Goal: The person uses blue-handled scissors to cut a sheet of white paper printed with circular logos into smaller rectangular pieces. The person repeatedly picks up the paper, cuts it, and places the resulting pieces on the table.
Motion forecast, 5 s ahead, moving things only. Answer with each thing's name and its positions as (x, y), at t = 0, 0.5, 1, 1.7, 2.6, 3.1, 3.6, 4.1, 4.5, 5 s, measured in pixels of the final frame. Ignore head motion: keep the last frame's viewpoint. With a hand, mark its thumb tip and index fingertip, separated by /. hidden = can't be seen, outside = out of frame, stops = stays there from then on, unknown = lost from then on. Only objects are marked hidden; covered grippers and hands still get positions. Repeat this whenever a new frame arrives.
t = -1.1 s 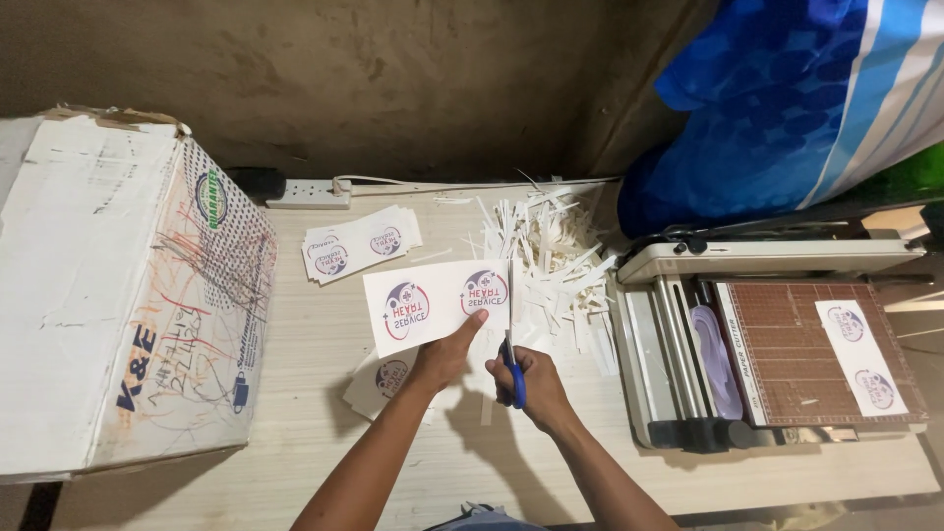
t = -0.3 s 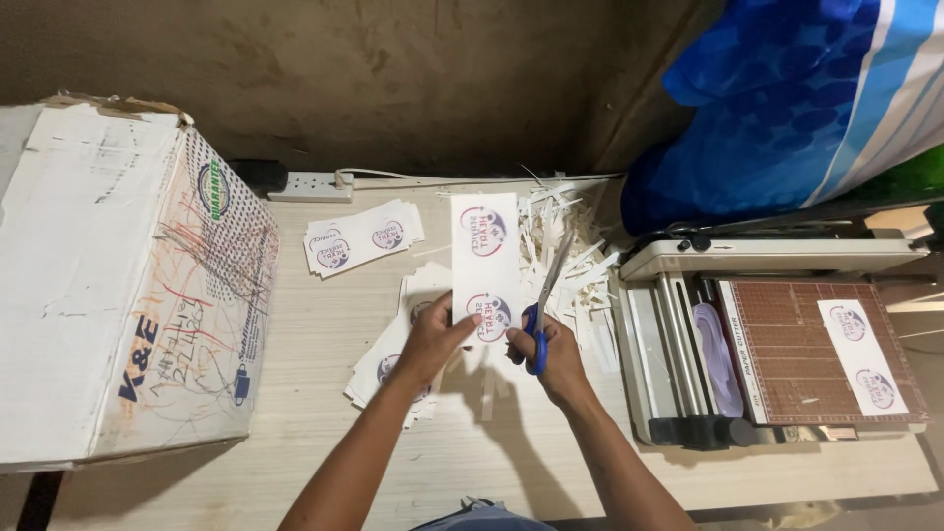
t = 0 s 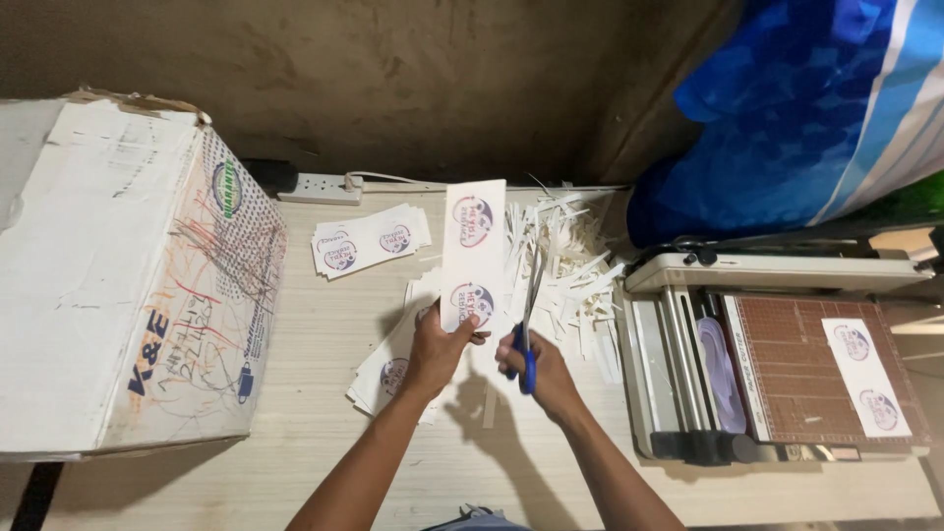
blue-handled scissors: (527, 323) (496, 356) (499, 352) (499, 350) (509, 337) (518, 324) (527, 310) (533, 302) (571, 279) (582, 288)
white paper sheet with two circular logos: (474, 257) (461, 232) (468, 229) (466, 228) (481, 250) (490, 261) (496, 274) (502, 288) (512, 309) (485, 289)
left hand: (478, 318)/(474, 308) (467, 295)/(463, 283) (472, 296)/(467, 287) (473, 295)/(468, 283) (483, 313)/(479, 300) (491, 326)/(491, 314) (502, 334)/(499, 324) (502, 352)/(500, 331) (499, 366)/(490, 331) (425, 305)/(446, 285)
right hand: (498, 348)/(502, 348) (475, 384)/(482, 387) (475, 379)/(483, 383) (476, 373)/(489, 386) (481, 359)/(494, 373) (489, 344)/(494, 358) (494, 328)/(496, 336) (503, 320)/(504, 325) (541, 293)/(539, 296) (543, 312)/(543, 314)

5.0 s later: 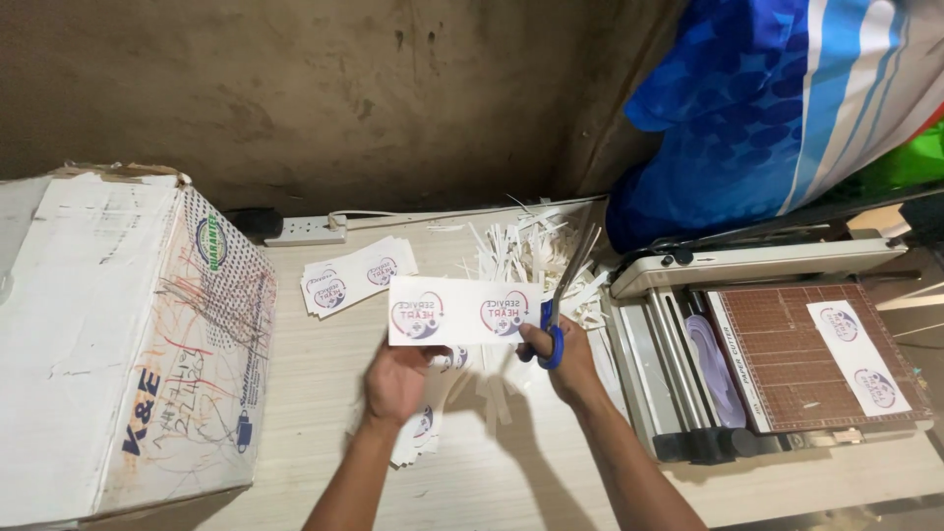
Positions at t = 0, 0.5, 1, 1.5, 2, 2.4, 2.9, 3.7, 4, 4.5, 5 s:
blue-handled scissors: (558, 299) (494, 357) (481, 370) (484, 364) (499, 355) (526, 330) (494, 374) (484, 374) (486, 370) (491, 358) (490, 355)
white paper sheet with two circular logos: (463, 311) (387, 324) (397, 320) (402, 317) (421, 313) (458, 305) (432, 265) (438, 259) (447, 263) (455, 277) (453, 276)
left hand: (405, 333)/(425, 312) (451, 318)/(449, 313) (457, 311)/(456, 306) (464, 314)/(460, 308) (477, 328)/(472, 316) (475, 366)/(487, 346) (452, 317)/(446, 307) (454, 311)/(452, 304) (457, 315)/(453, 302) (465, 329)/(461, 311) (466, 330)/(462, 313)
right hand: (522, 327)/(524, 329) (472, 388)/(478, 384) (460, 398)/(469, 400) (464, 392)/(477, 400) (475, 381)/(488, 393) (498, 360)/(506, 360) (472, 404)/(479, 400) (465, 399)/(475, 408) (465, 396)/(477, 406) (467, 385)/(475, 392) (468, 382)/(481, 394)

